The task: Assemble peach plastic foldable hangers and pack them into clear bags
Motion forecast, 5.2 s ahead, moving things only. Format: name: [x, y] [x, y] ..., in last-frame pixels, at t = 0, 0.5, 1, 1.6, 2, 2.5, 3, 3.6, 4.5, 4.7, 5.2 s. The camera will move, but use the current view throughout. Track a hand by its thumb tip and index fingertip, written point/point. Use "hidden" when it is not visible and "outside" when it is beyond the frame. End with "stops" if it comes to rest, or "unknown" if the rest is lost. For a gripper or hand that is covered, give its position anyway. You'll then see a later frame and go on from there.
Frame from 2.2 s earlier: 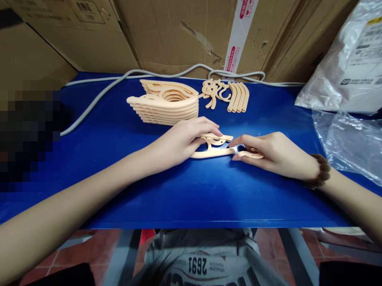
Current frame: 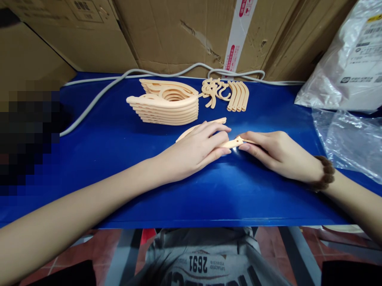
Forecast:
small peach hanger clip: [247, 141] [243, 141] [243, 141] [242, 144] [247, 147] [248, 151] [250, 147] [250, 144] [246, 147] [249, 143] [249, 146]
right hand: [239, 147]/[235, 149] [242, 148]/[235, 141] [242, 146]/[237, 145] [241, 148]/[244, 144] [241, 151]/[252, 151] [239, 154]/[253, 154] [236, 154]/[256, 155] [233, 146]/[256, 156] [235, 149]/[253, 157] [233, 146]/[254, 156] [236, 146]/[252, 156]

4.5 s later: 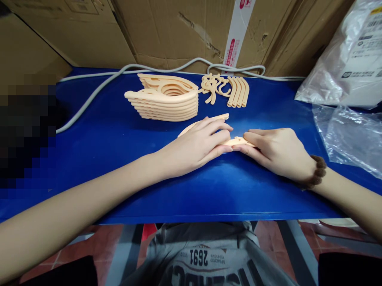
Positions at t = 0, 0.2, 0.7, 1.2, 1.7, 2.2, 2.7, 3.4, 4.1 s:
peach folding hanger: [208, 133] [207, 132] [207, 132] [208, 133] [208, 134] [209, 137] [209, 140] [214, 145] [213, 139]
small peach hanger clip: [247, 142] [250, 138] [249, 141] [250, 142] [248, 142] [252, 149] [251, 155] [253, 161] [252, 144]
left hand: [231, 147]/[228, 148] [231, 146]/[230, 144] [230, 146]/[229, 145] [230, 147]/[228, 148] [229, 148]/[227, 150] [230, 153]/[227, 154] [230, 157]/[226, 158] [217, 142]/[226, 129] [216, 136]/[225, 129]
right hand: [236, 144]/[254, 152] [234, 142]/[255, 152] [237, 141]/[253, 152] [238, 141]/[255, 151] [236, 146]/[254, 147] [235, 153]/[256, 152] [236, 158]/[258, 160] [233, 175]/[249, 163] [239, 153]/[248, 145]

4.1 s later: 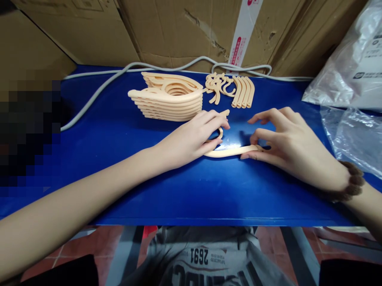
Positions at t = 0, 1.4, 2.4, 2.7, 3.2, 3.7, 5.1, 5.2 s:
peach folding hanger: [217, 141] [220, 149] [221, 141] [222, 141] [226, 142] [233, 145] [238, 132] [238, 132]
small peach hanger clip: [258, 146] [239, 161] [245, 142] [242, 135] [240, 133] [218, 147] [218, 140] [218, 140]
left hand: [221, 137]/[230, 131] [224, 141]/[224, 130] [212, 128]/[228, 125] [211, 128]/[227, 124] [213, 129]/[230, 122] [223, 157]/[235, 124] [226, 155]/[239, 112] [225, 156]/[238, 112]
right hand: [244, 156]/[253, 147] [241, 188]/[242, 174] [254, 149]/[242, 148] [252, 141]/[243, 133] [251, 141]/[242, 133] [240, 172]/[227, 134] [252, 130]/[248, 137] [252, 130]/[247, 135]

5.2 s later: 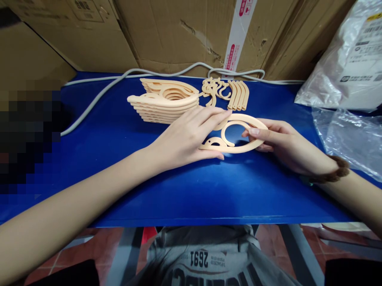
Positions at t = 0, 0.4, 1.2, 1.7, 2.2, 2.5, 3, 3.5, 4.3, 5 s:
peach folding hanger: [233, 133] [231, 133] [170, 74] [169, 86] stops
left hand: [222, 156]/[232, 114] [220, 148]/[232, 113] [163, 103]/[164, 53] [159, 107]/[161, 70] [159, 108]/[163, 71] [159, 107]/[162, 68] [146, 109]/[150, 66] [145, 111]/[149, 67] [138, 66]/[143, 59] [154, 84]/[150, 67]
right hand: [246, 131]/[241, 136] [246, 132]/[240, 137] [238, 156]/[230, 138] stops

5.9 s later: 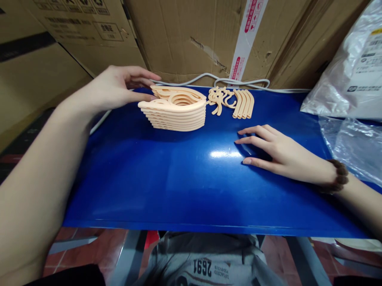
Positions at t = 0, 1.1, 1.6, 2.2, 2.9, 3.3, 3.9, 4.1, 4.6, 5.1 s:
peach curved hanger arm: [248, 103] [247, 103] [250, 125] [221, 160] [220, 165] [224, 169] [230, 173] [220, 174] [217, 161] [211, 157]
peach curved hanger arm: [252, 103] [252, 102] [256, 123] [230, 157] [230, 161] [233, 163] [237, 169] stops
peach hanger hook: hidden hidden hidden hidden [225, 88] [233, 78] [245, 118] stops
left hand: [163, 100]/[158, 79] [221, 156]/[228, 143] [219, 155]/[231, 141] [216, 156]/[233, 148] [221, 159]/[234, 152] [226, 158]/[233, 153] [221, 165]/[240, 151] [223, 164]/[237, 153] [223, 161]/[224, 157] [220, 156]/[214, 144]
right hand: [244, 163]/[235, 145] [244, 132]/[241, 108] [248, 154]/[244, 130] [239, 118]/[237, 112] [228, 94]/[234, 100] [234, 90]/[238, 89] [236, 127]/[241, 129] [236, 130]/[238, 132] [238, 132]/[238, 132] [235, 131]/[234, 132]

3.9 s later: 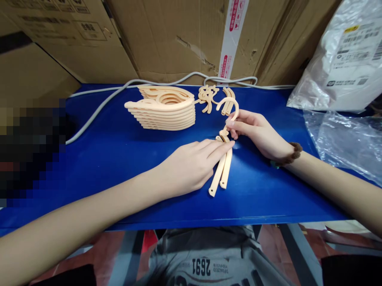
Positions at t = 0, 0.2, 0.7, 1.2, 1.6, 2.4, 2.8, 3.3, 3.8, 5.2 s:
peach curved hanger arm: [219, 168] [210, 169] [206, 156] [201, 153] [199, 148] [206, 144] [206, 139] [197, 138] [189, 138] [193, 138]
left hand: [212, 161]/[230, 146] [214, 159]/[227, 148] [214, 156]/[215, 153] [211, 152]/[205, 141] [200, 149]/[209, 137] [214, 143]/[211, 145] [214, 141]/[213, 140] [214, 142]/[215, 142] [212, 143]/[211, 140] [211, 145]/[217, 134]
right hand: [224, 122]/[229, 125] [224, 125]/[227, 127] [226, 127]/[227, 128] [223, 126]/[224, 128] [224, 124]/[225, 128] [228, 124]/[229, 109] [230, 123]/[226, 105] [228, 126]/[222, 109] [227, 128]/[226, 111] [227, 127]/[223, 104]

